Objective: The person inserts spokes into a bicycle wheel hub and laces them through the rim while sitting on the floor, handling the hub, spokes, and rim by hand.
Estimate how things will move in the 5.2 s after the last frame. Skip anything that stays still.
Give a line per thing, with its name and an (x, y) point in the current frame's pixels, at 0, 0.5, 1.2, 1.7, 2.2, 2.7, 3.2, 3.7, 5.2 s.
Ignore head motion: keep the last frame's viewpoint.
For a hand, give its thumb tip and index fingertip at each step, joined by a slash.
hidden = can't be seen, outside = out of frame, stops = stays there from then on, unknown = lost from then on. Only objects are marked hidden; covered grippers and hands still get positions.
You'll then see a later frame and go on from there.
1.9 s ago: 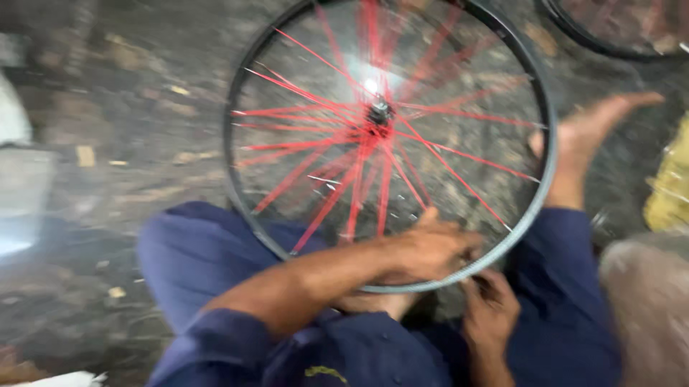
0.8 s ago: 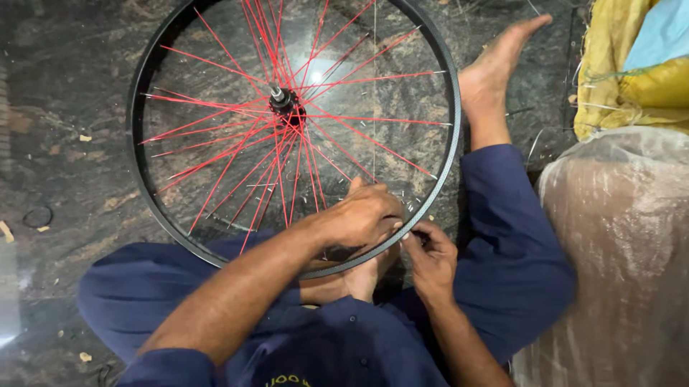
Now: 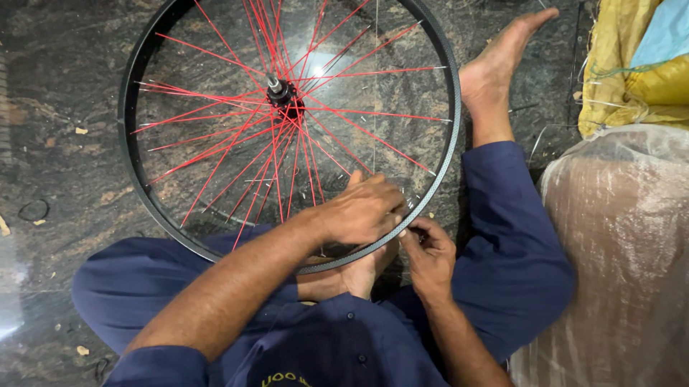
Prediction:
left hand: (398, 219)/(394, 211) (389, 217)/(390, 212) (402, 212)/(394, 210) (402, 214)/(399, 208) (401, 207)/(402, 201) (389, 199)/(386, 167) (350, 234)/(346, 220) (391, 208)/(385, 201) (372, 211)/(366, 198)
right hand: (401, 232)/(405, 224) (419, 238)/(413, 225) (411, 236)/(408, 229) (404, 232)/(401, 225) (402, 232)/(398, 226) (398, 229)/(394, 224) (403, 231)/(402, 222) (410, 230)/(413, 225) (396, 224)/(400, 217)

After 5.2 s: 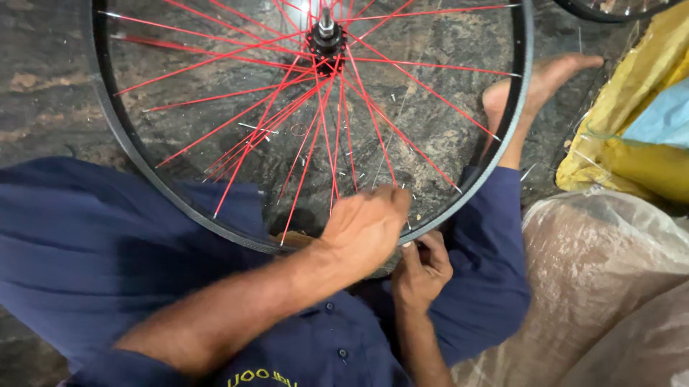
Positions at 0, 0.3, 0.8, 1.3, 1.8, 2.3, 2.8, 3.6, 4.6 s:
black bicycle wheel with red spokes: (326, 45) (308, 50) (311, 50) (308, 54) (311, 56) (300, 59) (320, 74) (308, 54) (308, 56)
left hand: (396, 225)/(393, 209) (396, 243)/(420, 221) (387, 232)/(401, 218) (388, 232)/(400, 221) (395, 232)/(404, 219) (388, 236)/(400, 226) (391, 248)/(399, 232) (300, 174)/(301, 152) (68, 56)/(29, 47)
right hand: (404, 240)/(412, 235) (396, 239)/(406, 231) (389, 233)/(396, 227) (377, 234)/(374, 226) (412, 207)/(416, 199) (399, 204)/(407, 196) (439, 198)/(438, 191) (415, 183)/(430, 165) (394, 193)/(409, 181)

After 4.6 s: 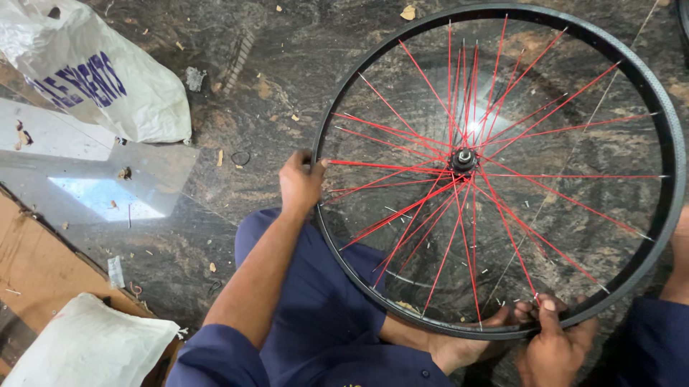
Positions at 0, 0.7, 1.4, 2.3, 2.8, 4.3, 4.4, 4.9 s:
left hand: (324, 162)/(311, 157) (318, 146)/(320, 149) (323, 165)/(319, 153) (330, 134)/(321, 124) (329, 123)/(330, 116) (367, 67)/(371, 52) (379, 59)/(382, 46) (403, 38)/(406, 21)
right hand: (549, 304)/(578, 298) (545, 301)/(576, 294) (540, 300)/(570, 294) (543, 305)/(575, 299) (544, 299)/(583, 295) (533, 302)/(554, 303) (538, 295)/(560, 297) (641, 231)/(670, 237)

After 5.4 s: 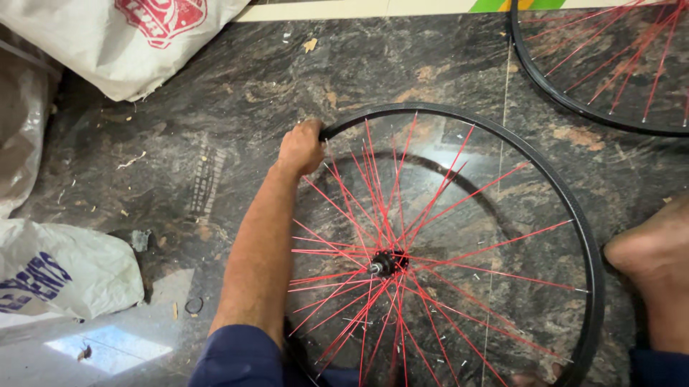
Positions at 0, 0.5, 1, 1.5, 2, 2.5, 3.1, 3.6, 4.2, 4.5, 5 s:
black bicycle wheel with red spokes: (389, 263) (389, 265) (390, 262) (392, 263) (392, 270) (401, 248) (377, 249) (362, 234) (354, 225) (354, 224) (369, 245)
left hand: (323, 141)/(322, 130) (353, 124)/(360, 114) (373, 114)/(384, 104) (403, 110)/(419, 105) (403, 115)/(404, 116) (397, 236)/(397, 225) outside outside outside outside/(357, 362) (361, 273)/(344, 243)
right hand: (613, 221)/(647, 215) (637, 205)/(673, 196) (669, 215)/outside outside outside (513, 365)/(526, 350) (470, 374)/(510, 342) (373, 262)/(397, 232) (362, 250)/(370, 227) (354, 248)/(360, 228) (365, 277)/(364, 258)

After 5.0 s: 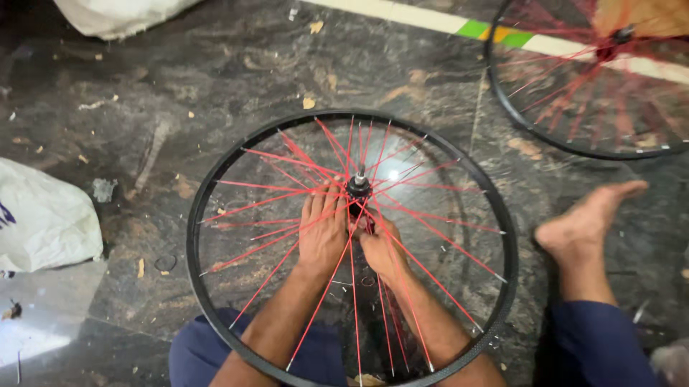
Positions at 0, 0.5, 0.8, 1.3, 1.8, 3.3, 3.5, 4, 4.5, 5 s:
black bicycle wheel with red spokes: (358, 197) (379, 227) (393, 236) (403, 235) (387, 213) (369, 165) (365, 170) (369, 169) stops
left hand: (349, 220)/(341, 188) (363, 254)/(369, 240) (365, 243)/(369, 233) (362, 246)/(366, 216) (373, 193)/(377, 182) (339, 164)/(340, 162) (335, 149)/(337, 145) (377, 226)/(370, 223) (375, 220)/(356, 205) (370, 221)/(363, 207)
right hand: (348, 226)/(348, 211) (371, 277)/(373, 262) (381, 299)/(380, 287) (396, 314)/(387, 292) (390, 256)/(380, 239) (414, 253)/(409, 261) (405, 258)/(399, 261) (386, 267)/(375, 268) (392, 238)/(392, 229) (375, 189)/(382, 184)

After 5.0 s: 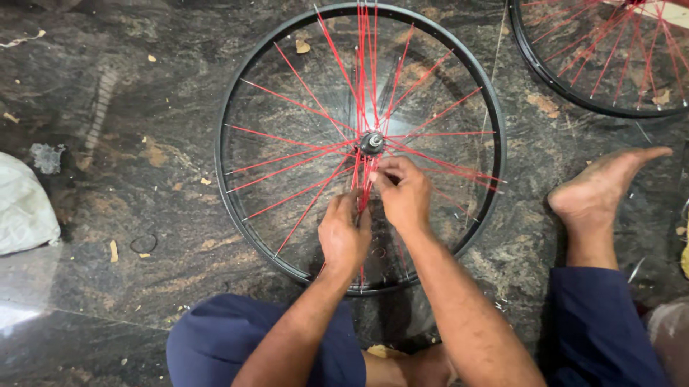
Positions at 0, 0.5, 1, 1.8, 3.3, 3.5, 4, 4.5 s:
black bicycle wheel with red spokes: (369, 145) (370, 144) (368, 147) (376, 156) (364, 143) (367, 145) (352, 150) (358, 148)
left hand: (368, 208)/(359, 192) (363, 203)/(359, 201) (360, 203)/(356, 204) (353, 213)/(342, 199) (418, 265)/(411, 265) (427, 269)/(417, 268) (429, 265)/(417, 261) (435, 264)/(422, 261)
right hand: (372, 171)/(380, 164) (376, 174)/(377, 169) (368, 191)/(370, 186) (377, 249)/(376, 243) (439, 293)/(435, 279) (441, 288)/(441, 284) (450, 293)/(451, 286) (445, 289)/(458, 286)

